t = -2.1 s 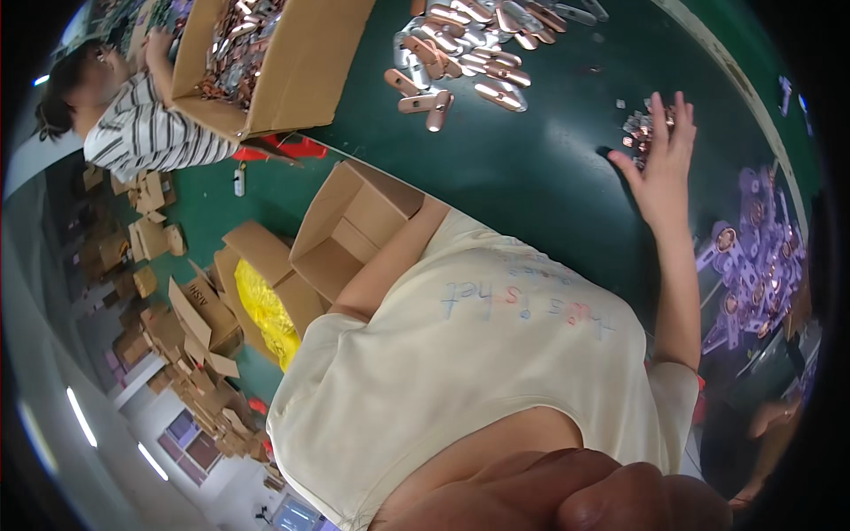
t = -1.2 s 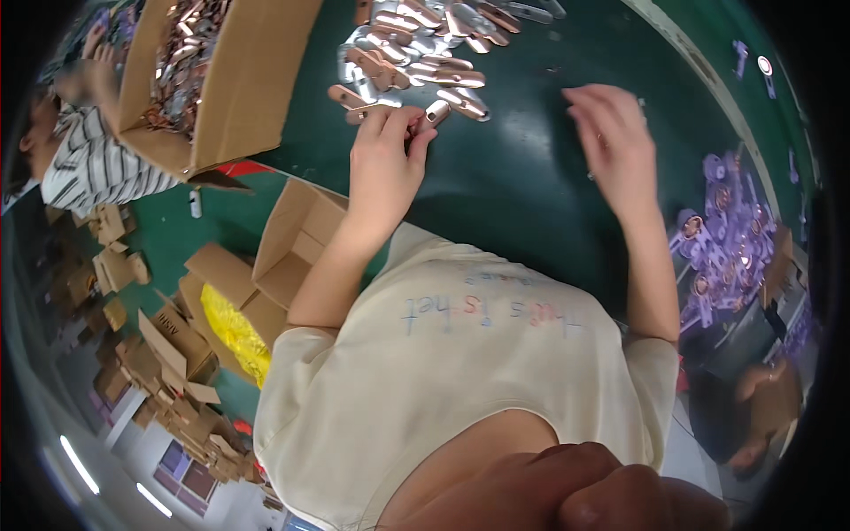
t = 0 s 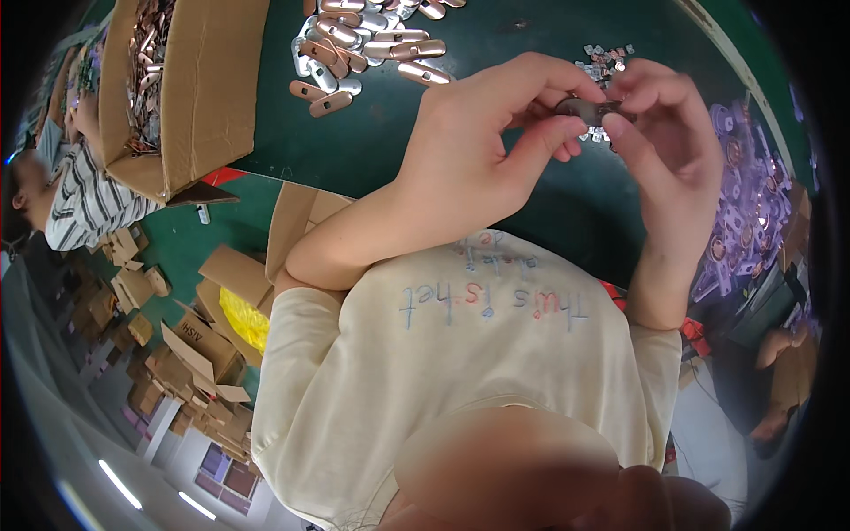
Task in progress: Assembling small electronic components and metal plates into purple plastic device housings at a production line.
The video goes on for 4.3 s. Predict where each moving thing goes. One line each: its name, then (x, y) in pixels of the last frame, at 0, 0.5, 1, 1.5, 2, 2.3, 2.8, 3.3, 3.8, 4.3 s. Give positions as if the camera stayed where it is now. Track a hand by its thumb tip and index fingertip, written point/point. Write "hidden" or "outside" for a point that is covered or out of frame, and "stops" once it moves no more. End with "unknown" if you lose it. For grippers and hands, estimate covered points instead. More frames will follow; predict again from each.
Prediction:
oval copper metal plate: (587, 109) (544, 34) (535, 29) (571, 113) hidden hidden hidden hidden hidden hidden
purple plastic housing: hidden hidden hidden (636, 144) (619, 140) (603, 127) hidden hidden hidden hidden
oval copper metal plate: (425, 73) (425, 73) (425, 73) (425, 73) (425, 73) (425, 73) (442, 78) (463, 72) (553, 50) (587, 77)
small square metal button: (607, 109) (552, 28) hidden hidden hidden hidden hidden hidden hidden hidden
left hand: (564, 124)/(582, 84) (539, 50)/(539, 18) (531, 46)/(525, 13) (579, 143)/(589, 97) (583, 140)/(585, 106) (558, 115)/(550, 93) (435, 74)/(439, 69) (459, 83)/(455, 61) (540, 63)/(547, 51) (576, 80)/(576, 68)
right hand: (612, 123)/(627, 87) outside unknown

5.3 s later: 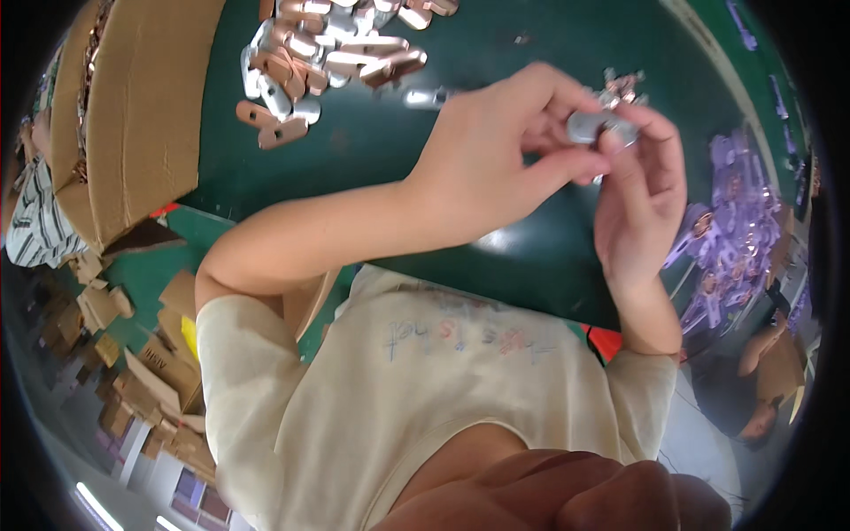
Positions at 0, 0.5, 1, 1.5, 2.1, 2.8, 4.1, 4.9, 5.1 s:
oval copper metal plate: (600, 129) (564, 66) (550, 67) (613, 160) (606, 170) (587, 166) hidden hidden hidden
purple plastic housing: hidden hidden hidden (713, 193) (596, 248) (641, 212) hidden hidden hidden
oval silver metal plate: (426, 98) (426, 98) (426, 98) (426, 98) (426, 98) (426, 98) hidden (563, 79) (573, 110)
small square metal button: (606, 126) (566, 72) (591, 112) (616, 162) (614, 173) hidden hidden hidden hidden
small square metal button: hidden hidden hidden hidden hidden hidden hidden (604, 100) (601, 126)
left hand: (577, 147)/(583, 108) (549, 94)/(544, 57) (540, 95)/(538, 58) (589, 170)/(599, 133) (578, 183)/(593, 144) (570, 190)/(592, 149) (489, 72)/(478, 40) (551, 95)/(553, 83) (567, 124)/(569, 105)

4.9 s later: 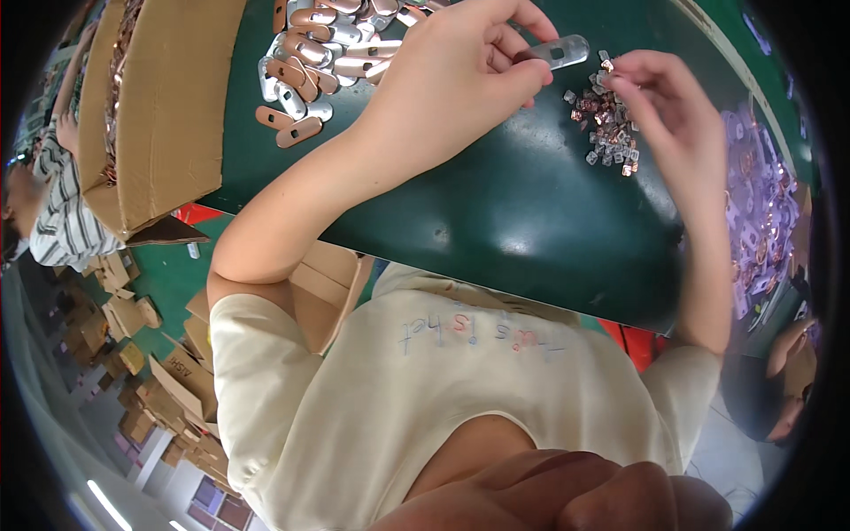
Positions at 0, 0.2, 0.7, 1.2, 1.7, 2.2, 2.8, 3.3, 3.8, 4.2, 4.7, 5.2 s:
oval silver metal plate: (554, 54) (566, 84) (548, 70) (558, 45) (559, 49) hidden hidden hidden hidden hidden hidden hidden
purple plastic housing: hidden hidden hidden hidden (672, 56) (610, 116) (610, 133) (603, 62) hidden hidden hidden hidden
oval copper metal plate: hidden hidden hidden hidden hidden hidden hidden hidden hidden (530, 36) (557, 78) (564, 100)
small square metal button: hidden (522, 182) (522, 182) (522, 182) (522, 182) (522, 182) (522, 182) (522, 182) (522, 182) (519, 182) (611, 94) (574, 95)
small square metal button: (604, 78) (601, 101) (589, 84) (573, 55) (583, 58) hidden hidden hidden hidden hidden hidden hidden
left hand: (547, 74)/(548, 63) (564, 99)/(565, 82) (562, 88)/(570, 73) (547, 85)/(542, 52) (557, 78)/(553, 47) (567, 138)/(579, 94) (576, 131)/(572, 108) (551, 61)/(522, 46) (483, 64)/(472, 42) (523, 45)/(527, 46) (547, 89)/(559, 69) (563, 117)/(572, 98)
right hand: (617, 91)/(615, 70) (621, 115)/(617, 90) (617, 80)/(600, 63) unknown

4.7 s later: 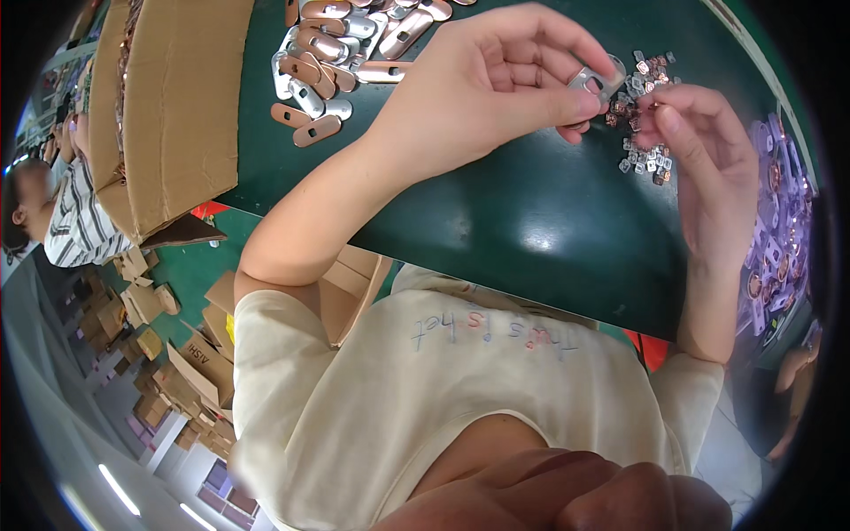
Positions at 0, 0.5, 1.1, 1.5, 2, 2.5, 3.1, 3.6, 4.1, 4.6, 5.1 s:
oval copper metal plate: (598, 84) (603, 106) (560, 30) (570, 40) (579, 76) hidden hidden hidden hidden hidden hidden
purple plastic housing: hidden hidden hidden hidden (661, 97) (649, 101) (644, 118) (650, 55) hidden hidden hidden
oval copper metal plate: (384, 72) (384, 72) (384, 72) (384, 72) (384, 72) (384, 72) (384, 72) (384, 72) (466, 53) (568, 47) (566, 43)
small square metal button: (655, 106) (617, 106) (561, 21) (569, 31) hidden hidden hidden hidden hidden hidden hidden
small square metal button: hidden hidden hidden hidden hidden hidden hidden hidden hidden (614, 104) (630, 81)
left hand: (588, 97)/(600, 74) (601, 124)/(610, 104) (556, 59)/(552, 19) (558, 61)/(556, 26) (597, 104)/(590, 66) (608, 108)/(594, 74) (603, 110)/(596, 89) (591, 83)/(566, 50) (464, 54)/(453, 43) (552, 54)/(562, 49) (561, 57)/(562, 37)
right hand: (668, 115)/(657, 88) (627, 128)/(625, 94) unknown

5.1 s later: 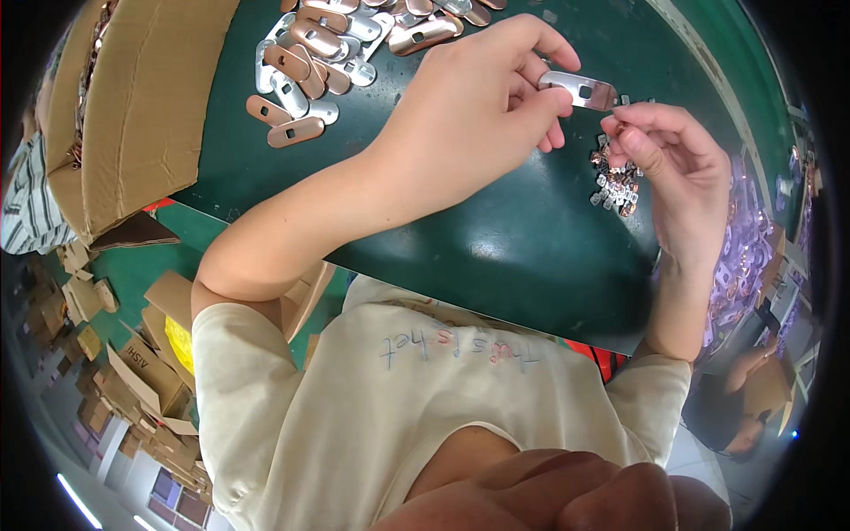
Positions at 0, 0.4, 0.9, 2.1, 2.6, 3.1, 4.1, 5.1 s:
oval copper metal plate: (578, 90) (575, 115) (614, 122) (589, 145) (595, 142) (583, 147) hidden hidden
purple plastic housing: hidden hidden hidden hidden (735, 235) (643, 188) (629, 180) hidden
small square metal button: (620, 129) (590, 117) (622, 123) (597, 152) hidden hidden hidden hidden
left hand: (563, 99)/(567, 79) (568, 133)/(581, 107) (596, 135)/(602, 105) (578, 164)/(590, 120) (579, 161)/(590, 118) (590, 182)/(599, 141) (580, 154)/(572, 135) (581, 128)/(584, 116)
right hand: (620, 137)/(619, 113) (601, 130)/(605, 102) (668, 124)/(621, 97) (621, 166)/(614, 127) (717, 238)/(734, 208) (631, 210)/(678, 180) (607, 182)/(639, 157) (624, 103)/(634, 99)

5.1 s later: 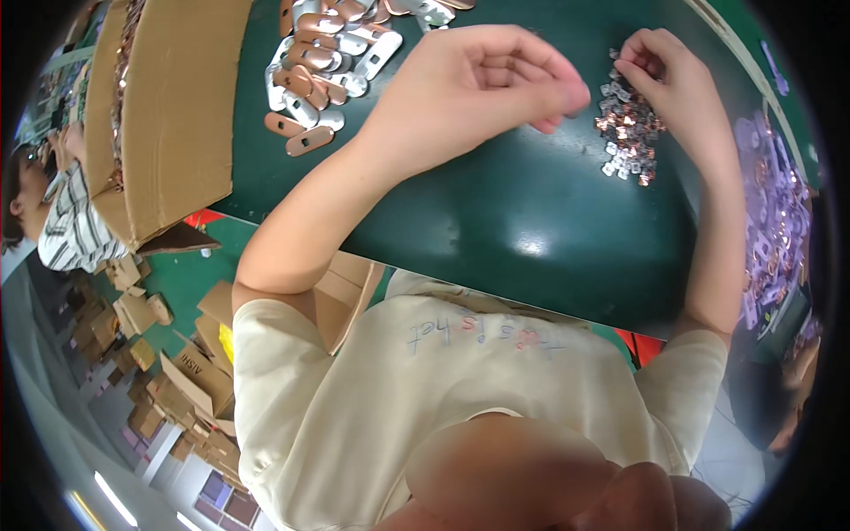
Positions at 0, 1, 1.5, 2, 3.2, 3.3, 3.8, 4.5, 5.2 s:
oval silver metal plate: hidden (599, 76) (589, 85) (555, 63) hidden hidden hidden hidden hidden
purple plastic housing: hidden hidden hidden hidden (633, 102) (634, 104) (618, 115) hidden hidden
oval copper metal plate: hidden hidden hidden hidden hidden hidden hidden (495, 29) (557, 39)
small square metal button: (615, 56) (663, 102) (610, 92) (565, 63) hidden hidden hidden hidden hidden
left hand: (565, 88)/(571, 78) (593, 73)/(595, 66) (590, 83)/(590, 85) (553, 86)/(556, 48) (601, 133)/(610, 94) (604, 132)/(609, 92) (576, 106)/(570, 90) (482, 27)/(470, 20) (549, 45)/(549, 19)
right hand: (626, 64)/(635, 57) (673, 110)/(646, 70) (638, 127)/(628, 100) (640, 56)/(648, 9) (668, 137)/(668, 93) (668, 138)/(668, 94) (618, 141)/(637, 106) outside (612, 38)/(618, 27)

